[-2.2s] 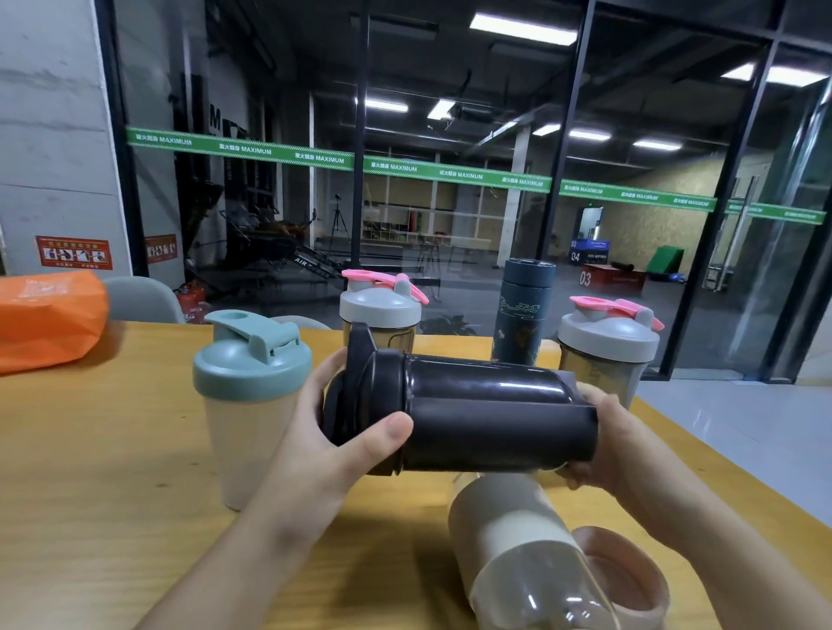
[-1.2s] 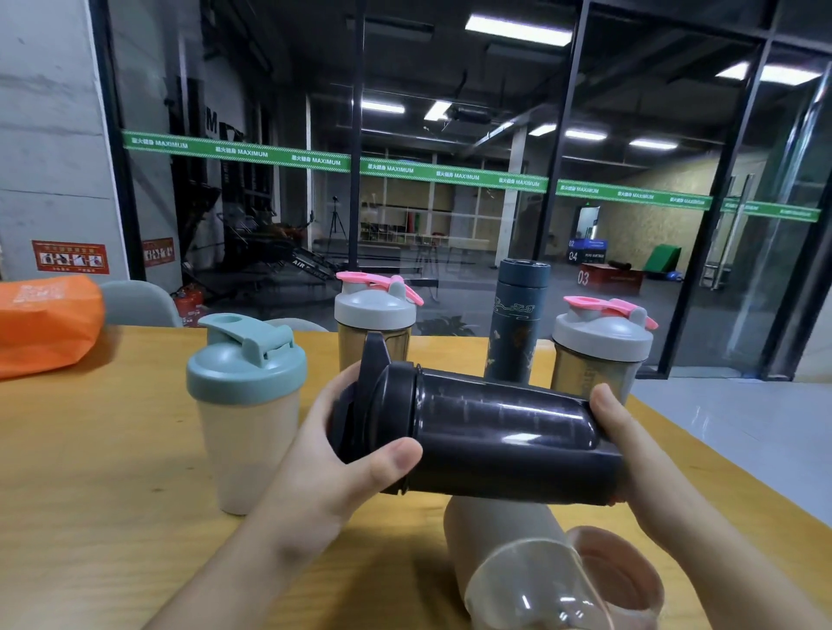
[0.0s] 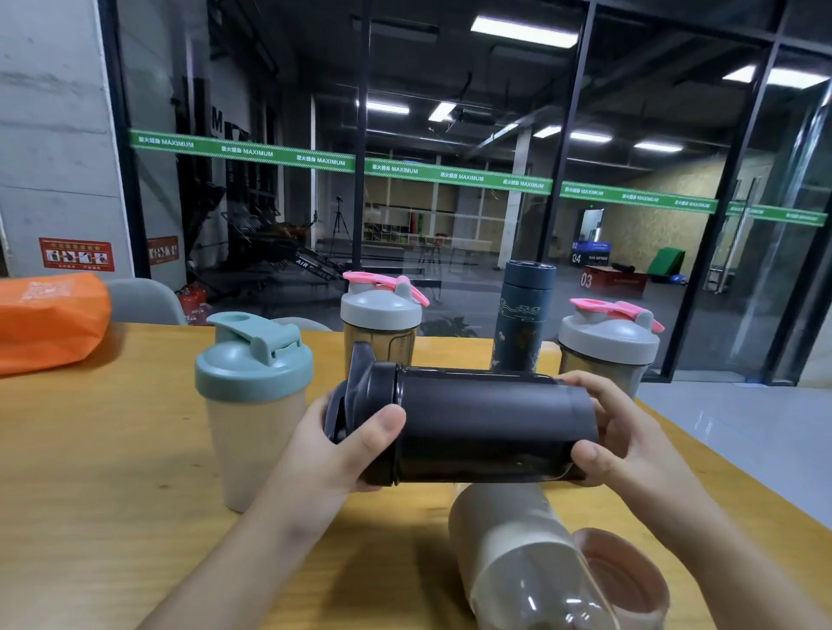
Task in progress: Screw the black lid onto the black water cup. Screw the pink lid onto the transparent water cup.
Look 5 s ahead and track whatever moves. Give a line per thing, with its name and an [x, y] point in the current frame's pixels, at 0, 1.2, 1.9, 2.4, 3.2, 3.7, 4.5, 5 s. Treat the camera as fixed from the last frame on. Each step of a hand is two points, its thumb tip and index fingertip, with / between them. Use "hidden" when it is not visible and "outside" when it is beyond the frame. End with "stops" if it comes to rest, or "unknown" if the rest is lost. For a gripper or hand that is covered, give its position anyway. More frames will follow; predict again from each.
black shaker cup: [487, 426] [494, 395] [386, 444] [377, 468] [389, 459] stops
black flip-top lid: [364, 413] [376, 355] [358, 329] [379, 363] [387, 370] stops
transparent cup with white sleeve: [523, 556] [523, 556] [523, 556] [523, 556] [523, 556] [523, 556] [513, 563] [496, 551]
pale pink screw lid: [621, 578] [621, 578] [621, 578] [621, 578] [621, 578] [623, 592] [589, 512] [582, 497]
left hand: [400, 426]/[392, 383] [424, 454]/[357, 330] [377, 387]/[347, 323] [390, 418]/[352, 344] [431, 419]/[307, 349] [487, 466]/[477, 428] [493, 627]/[596, 576] [546, 610]/[524, 538]
right hand: [588, 465]/[549, 385] [582, 416]/[522, 407] [516, 441]/[508, 408] [516, 447]/[504, 437] [547, 521]/[555, 531] [566, 544]/[567, 555] [569, 468]/[573, 488] [553, 449]/[577, 493]

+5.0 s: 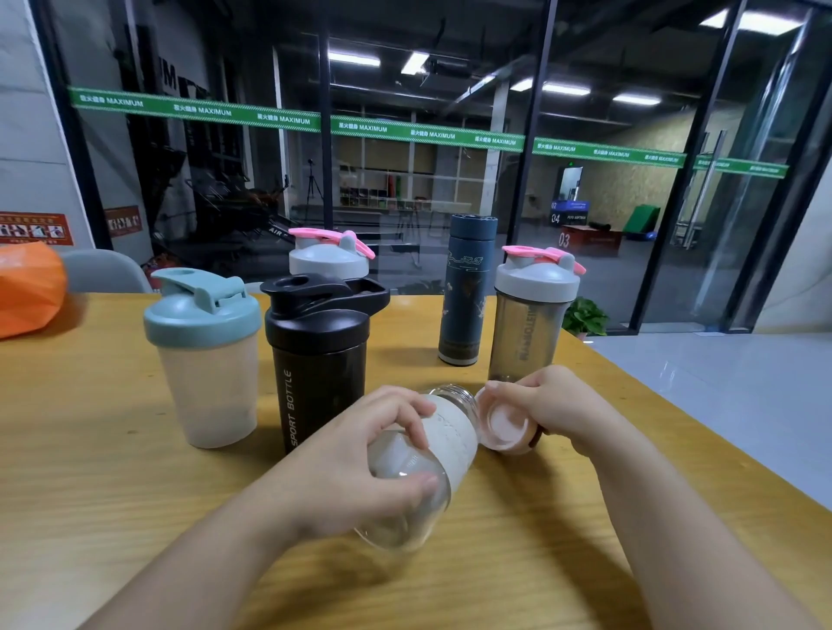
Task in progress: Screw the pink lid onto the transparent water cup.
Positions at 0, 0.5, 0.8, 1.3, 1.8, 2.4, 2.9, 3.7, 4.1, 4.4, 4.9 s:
transparent cup with white sleeve: [422, 461] [436, 461] [437, 459] [428, 453] [398, 453] [377, 457] [376, 448] [377, 450] [379, 451] stops
pale pink screw lid: [506, 418] [514, 418] [515, 427] [513, 433] [500, 434] [476, 449] [472, 440] [474, 447] [475, 449] [480, 458] [478, 459]
left hand: [443, 490]/[435, 442] [406, 468]/[437, 410] [420, 486]/[402, 411] [425, 500]/[380, 422] [350, 452]/[359, 432] [320, 448]/[349, 434] [319, 432]/[347, 428] [324, 436]/[350, 431] [320, 438]/[351, 429] [326, 444]/[353, 437] [324, 445]/[353, 434]
right hand: [483, 381]/[505, 417] [469, 385]/[492, 402] [480, 387]/[483, 420] [500, 402]/[479, 410] [529, 455]/[473, 387] [478, 431]/[459, 450] [499, 474]/[458, 396] [496, 424]/[462, 385] [491, 456]/[458, 403] [483, 407]/[464, 452] [488, 509]/[453, 408]

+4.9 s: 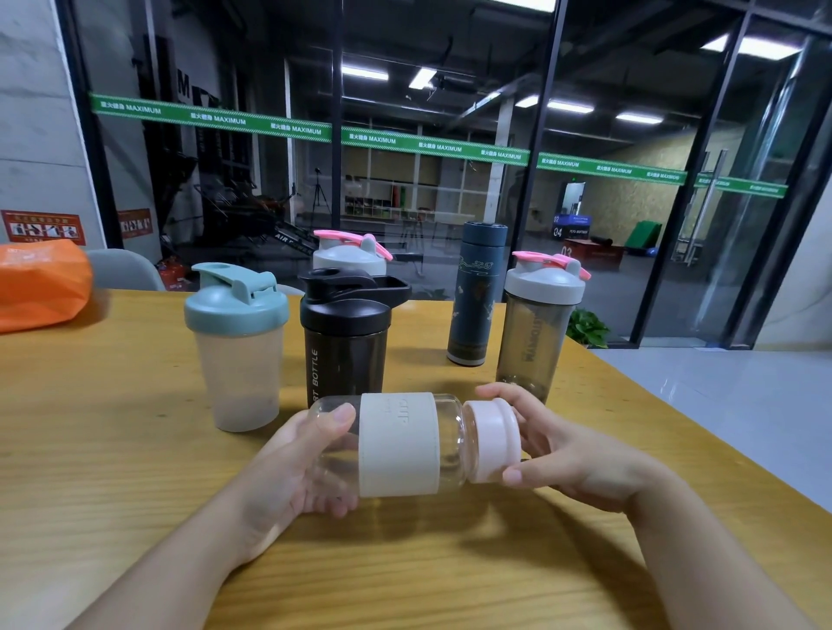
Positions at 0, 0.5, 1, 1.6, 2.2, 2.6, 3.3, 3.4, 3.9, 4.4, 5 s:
right hand: [501, 486]/[468, 396] [503, 400]/[484, 470] [507, 466]/[475, 410] [503, 396]/[466, 455] [496, 427]/[468, 427] [495, 412]/[466, 426] [497, 402]/[480, 488] [500, 406]/[480, 479] [504, 472]/[472, 415] [498, 406]/[488, 491] [502, 492]/[469, 407]

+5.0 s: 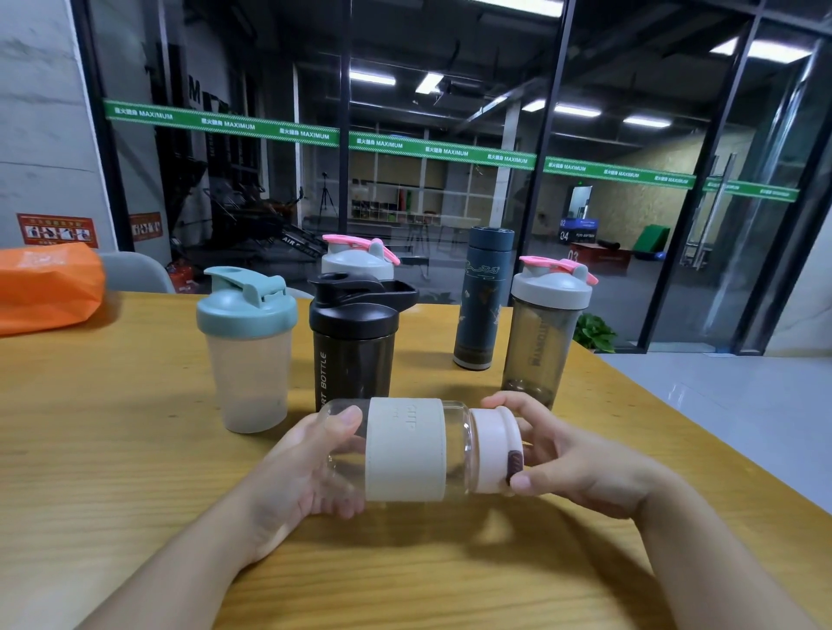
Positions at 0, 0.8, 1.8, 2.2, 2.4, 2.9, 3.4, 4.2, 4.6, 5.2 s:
transparent cup with white sleeve: [404, 448] [398, 441] [440, 413] [464, 400] [481, 401] [486, 420] [482, 410] stops
pale pink screw lid: [497, 449] [488, 433] [527, 372] [553, 350] [551, 335] [513, 331] [505, 319] [523, 302] stops
smoky shaker with grey and pink lid: [543, 334] [543, 334] [543, 334] [543, 334] [543, 334] [543, 334] [543, 334] [555, 312] [557, 317] [591, 338]
left hand: [363, 421]/[382, 427] [354, 410]/[373, 427] [429, 463]/[375, 385] [464, 465]/[408, 376] [483, 465]/[451, 397] [488, 465]/[467, 417] [482, 455]/[455, 415] [528, 233]/[524, 180] [539, 264]/[505, 241] [533, 285]/[496, 287]
right hand: [509, 496]/[475, 411] [483, 433]/[463, 397] [495, 386]/[486, 356] [483, 400]/[501, 355] [489, 400]/[517, 348] [461, 408]/[501, 344] [502, 375]/[514, 336] [508, 321]/[592, 291] [514, 330]/[577, 298] [561, 344]/[625, 315]

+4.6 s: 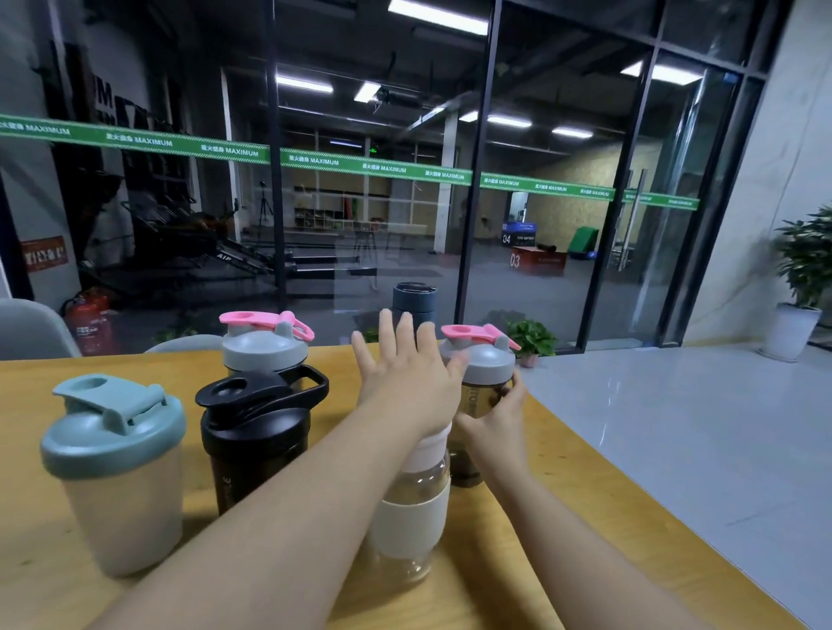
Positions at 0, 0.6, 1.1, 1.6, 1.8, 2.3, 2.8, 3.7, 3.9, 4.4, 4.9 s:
smoky shaker with grey and pink lid: [477, 400] [514, 414] [511, 422] stops
dark blue thermos: [415, 307] [415, 307] [415, 307] [415, 307] [417, 317] [432, 322] [469, 350] [470, 356] [476, 382] stops
left hand: [456, 344]/[423, 313] [453, 362]/[419, 356] [447, 365]/[419, 366] [434, 370]/[422, 388] [432, 376]/[428, 390] [433, 375]/[428, 391] [432, 379]/[430, 390] [454, 373]/[425, 390] [452, 340]/[424, 360] [310, 323]/[274, 304] [316, 328]/[290, 318]
right hand: [439, 403]/[502, 361] [488, 415]/[548, 376] [513, 309]/[532, 289] [401, 317]/[386, 273] [400, 323]/[387, 279] [426, 309]/[426, 281] [462, 311]/[459, 286] [455, 312]/[459, 275] [448, 314]/[452, 277] [430, 317]/[429, 280] [420, 328]/[417, 292]

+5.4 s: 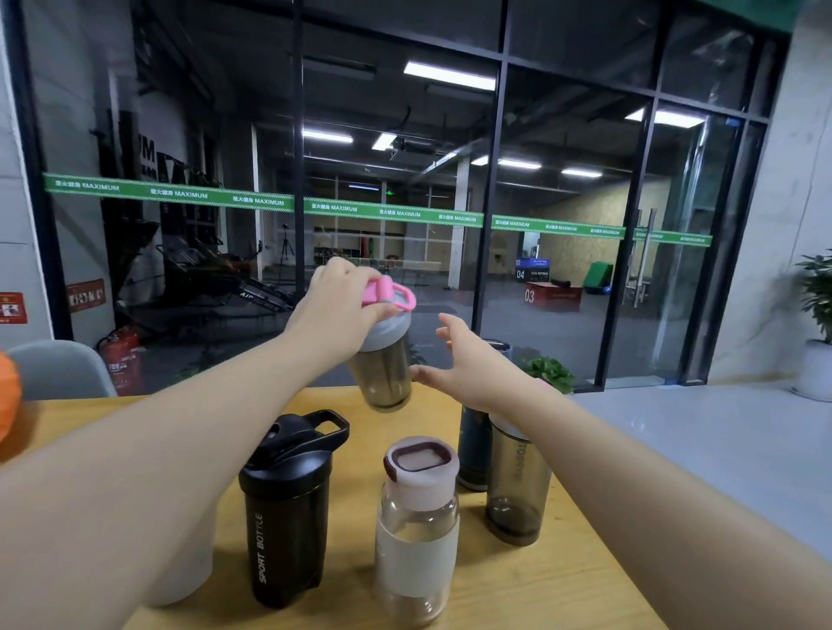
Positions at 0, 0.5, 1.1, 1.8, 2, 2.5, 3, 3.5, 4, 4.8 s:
transparent cup with white sleeve: [417, 553] [417, 553] [417, 553] [419, 555] [419, 554] [424, 555] [455, 568] [469, 568] [457, 534] [444, 513]
pale pink screw lid: [421, 470] [421, 470] [421, 470] [436, 479] [436, 476] [441, 475] [472, 491] [481, 492] [464, 460] [452, 444]
smoky shaker with grey and pink lid: [380, 348] [469, 305] [545, 385] [585, 515] [585, 517] [587, 525] stops
left hand: [397, 301]/[382, 273] [503, 232]/[479, 193] [465, 391]/[430, 303] [461, 500]/[423, 467] [462, 497]/[426, 461] [464, 488]/[437, 443] [494, 509]/[453, 426] [495, 520]/[467, 449] [480, 488]/[451, 429] [460, 434]/[405, 360]
right hand: [406, 368]/[435, 307] [419, 327]/[481, 266] [513, 404]/[554, 341] [559, 529]/[586, 457] [561, 529]/[588, 461] [564, 524]/[592, 464] [584, 503]/[652, 427] [574, 403]/[557, 393] [518, 376]/[506, 372] [509, 386]/[497, 389]

